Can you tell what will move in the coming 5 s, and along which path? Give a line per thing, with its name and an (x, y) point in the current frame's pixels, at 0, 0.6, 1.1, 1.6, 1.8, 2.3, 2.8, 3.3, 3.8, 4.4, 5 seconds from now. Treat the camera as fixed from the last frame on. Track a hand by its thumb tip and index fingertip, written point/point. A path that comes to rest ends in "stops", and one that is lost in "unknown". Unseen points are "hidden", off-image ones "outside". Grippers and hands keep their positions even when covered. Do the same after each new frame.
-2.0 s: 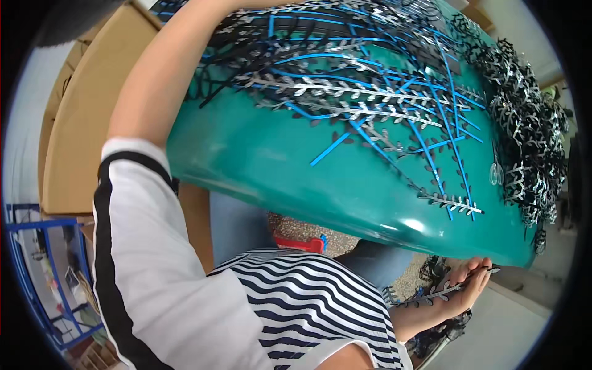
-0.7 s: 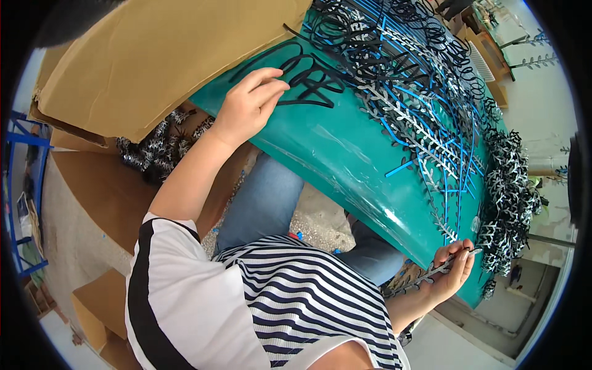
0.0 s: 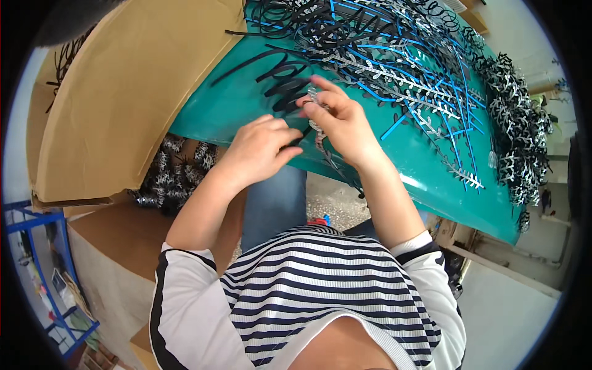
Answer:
rhinestone leaf trim strip: (321, 143) (342, 173) (374, 188) (388, 213) (389, 232) (401, 248) (399, 221) (417, 214) (435, 222) (460, 207) (489, 207)
black spiral strap: (289, 91) (311, 93) (361, 109) (379, 129) (380, 157) (395, 160) (422, 151) (427, 148) (442, 161) (464, 140) (461, 18)
black spiral strap: (279, 74) (272, 68) (267, 64) (287, 89) (287, 89) (287, 89) (287, 89) (298, 73) (406, 130) (483, 154) (464, 20)
left hand: (295, 150)/(297, 136) (287, 101)/(294, 59) (244, 63)/(252, 52) (252, 74)/(268, 58) (370, 108)/(400, 97) (403, 113)/(411, 104) (340, 119)/(350, 98) (277, 84)/(276, 73) (366, 105)/(387, 93) (455, 138)/(465, 128) (465, 12)/(458, 4)
right hand: (314, 110)/(310, 107) (335, 147)/(327, 140) (380, 167)/(371, 160) (389, 192)/(382, 181) (393, 222)/(385, 214) (402, 226)/(396, 220) (410, 204)/(406, 196) (432, 194)/(426, 185) (447, 202)/(441, 193) (463, 184)/(458, 178) (502, 197)/(501, 185)

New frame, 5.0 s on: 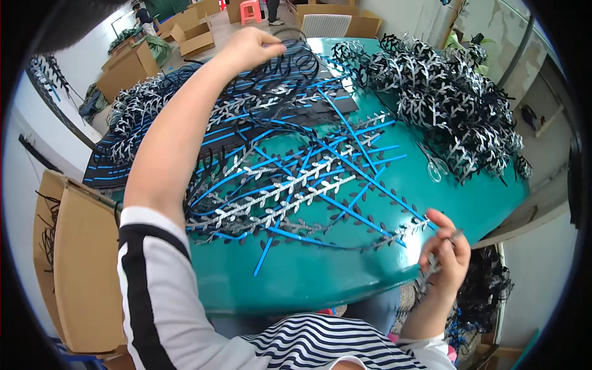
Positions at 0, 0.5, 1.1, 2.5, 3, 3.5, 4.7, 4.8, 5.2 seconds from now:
rhinestone leaf trim strip: (428, 273) (439, 268) (433, 305) (400, 336) (378, 343) outside outside outside outside
black spiral strap: hidden hidden hidden (215, 148) (184, 218) (251, 324) (371, 361) (362, 369) outside
left hand: (285, 54)/(280, 49) (278, 49)/(270, 47) (178, 78)/(177, 74) (207, 156)/(210, 150) (171, 204)/(172, 196) (245, 316)/(228, 323) (302, 365)/(321, 359) (284, 369)/(303, 362) outside/(342, 363)
right hand: (448, 245)/(439, 232) (461, 246)/(455, 237) (476, 265)/(466, 252) (437, 304)/(431, 293) (402, 321)/(394, 308) (337, 346)/(324, 331) outside/(340, 368) outside/(356, 367) outside/(388, 357)

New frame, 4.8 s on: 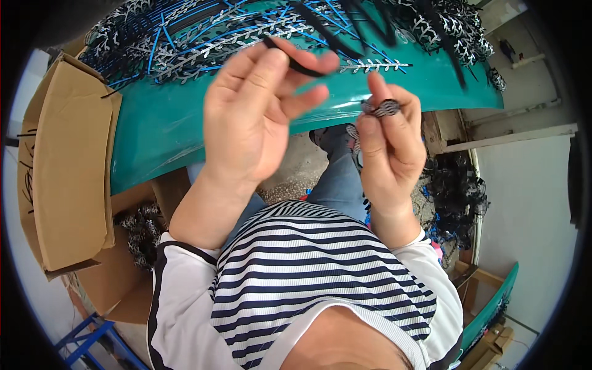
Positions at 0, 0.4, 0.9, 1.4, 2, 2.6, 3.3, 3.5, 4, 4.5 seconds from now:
rhinestone leaf trim strip: (357, 148) (342, 166) (326, 128) (307, 120) (363, 99) (358, 104) (374, 114) (373, 119) (369, 106) (380, 99)
black spiral strap: (361, 28) (379, 68) (363, 57) (347, 63) (339, 31) (352, 16) (401, 67) (409, 78) (396, 62) (392, 71)
left hand: (276, 56)/(297, 44) (326, 95)/(341, 70) (321, 122)/(331, 103) (289, 92)/(304, 84) (285, 28)/(306, 23) (296, 20)/(318, 14) (278, 36)/(324, 32) (284, 44)/(331, 44) (291, 33)/(347, 49) (263, 52)/(301, 78)
right hand: (352, 127)/(359, 88) (337, 148)/(388, 62) (322, 132)/(408, 56) (327, 140)/(365, 58) (533, 137)/(529, 138) (363, 144)/(381, 119) (394, 137)/(390, 101) (388, 130)/(382, 99) (373, 114)/(368, 99) (388, 117)/(384, 104)

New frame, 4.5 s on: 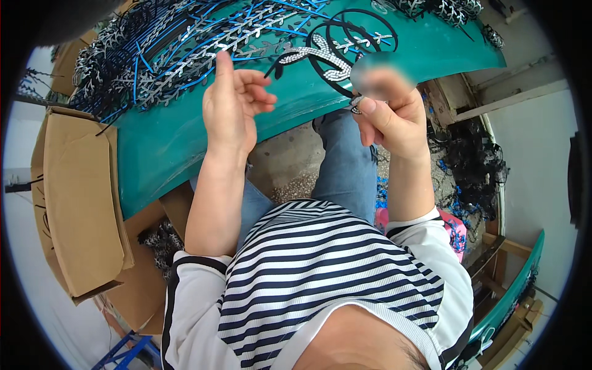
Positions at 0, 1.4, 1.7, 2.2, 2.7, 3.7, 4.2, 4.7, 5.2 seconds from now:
rhinestone leaf trim strip: (350, 79) (315, 89) (313, 101) (325, 148) (335, 76) (346, 96) (355, 145) (386, 87) (358, 83)
black spiral strap: (356, 44) (301, 16) (319, 41) (349, 81) (332, 29) (368, 47) (389, 97) (409, 61) (379, 57)
left hand: (220, 61)/(270, 76) (186, 47)/(226, 13) (194, 58)/(243, 30) (253, 64)/(312, 65) (310, 60)/(327, 55) (239, 38)/(299, 15) (284, 59)/(344, 53) (260, 70)/(364, 88) (340, 62)/(358, 62)
right hand: (363, 97)/(357, 84) (378, 130)/(376, 90) (377, 113)/(364, 75) (369, 118)/(349, 99) (357, 120)/(363, 76) (405, 131)/(410, 108) (397, 134)/(394, 105) (403, 115)/(404, 101) (389, 151)/(398, 124)

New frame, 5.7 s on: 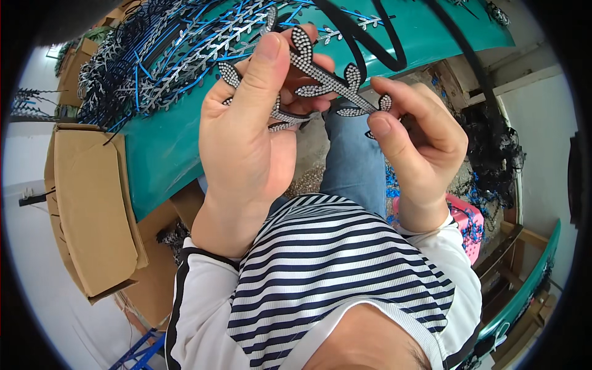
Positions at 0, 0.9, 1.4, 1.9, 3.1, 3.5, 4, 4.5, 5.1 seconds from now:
rhinestone leaf trim strip: (314, 74) (292, 61) (279, 63) (312, 78) (336, 99) (355, 108) (286, 134) (230, 160) (218, 162)
black spiral strap: (361, 37) (335, 26) (296, 11) (311, 27) (361, 46) (363, 59) (257, 86) (207, 107) (208, 117)
left hand: (253, 44)/(302, 31) (237, 25)/(273, 25) (185, 29)/(211, 17) (208, 34)/(236, 29) (273, 39)/(319, 62) (366, 128)/(364, 89) (252, 135)/(256, 114) (195, 162)/(193, 135) (175, 176)/(184, 154)
right hand: (374, 121)/(379, 82) (386, 104)/(402, 64) (388, 127)/(393, 93) (430, 147)/(435, 121) (403, 102)/(403, 88) (381, 109)/(378, 93) (350, 177)/(367, 115) (341, 202)/(309, 168) (344, 139)/(328, 95)

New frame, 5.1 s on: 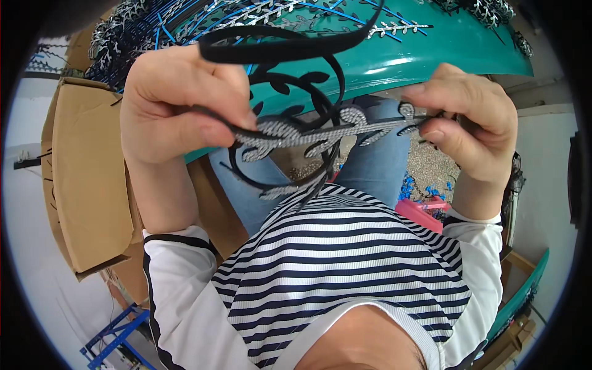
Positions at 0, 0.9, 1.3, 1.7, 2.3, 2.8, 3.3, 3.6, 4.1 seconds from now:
rhinestone leaf trim strip: (296, 139) (338, 103) (353, 130) (342, 123) (348, 134) (313, 170) (264, 181) (236, 201) (224, 205)
black spiral strap: (296, 83) (337, 65) (353, 81) (351, 79) (358, 73) (304, 122) (239, 152) (223, 162) (216, 163)
left hand: (236, 147)/(249, 121) (259, 106)/(277, 93) (245, 121)/(286, 114) (252, 91)/(290, 102) (362, 104)/(362, 88) (293, 165)/(305, 148) (231, 181)/(239, 162) (210, 212)/(215, 191) (197, 212)/(203, 193)
right hand: (424, 141)/(416, 96) (459, 107)/(445, 78) (423, 97)/(403, 71) (405, 98)/(386, 75) (381, 101)/(373, 91) (389, 200)/(385, 134) (382, 201)/(380, 152) (323, 161)/(327, 120) (316, 206)/(323, 170)

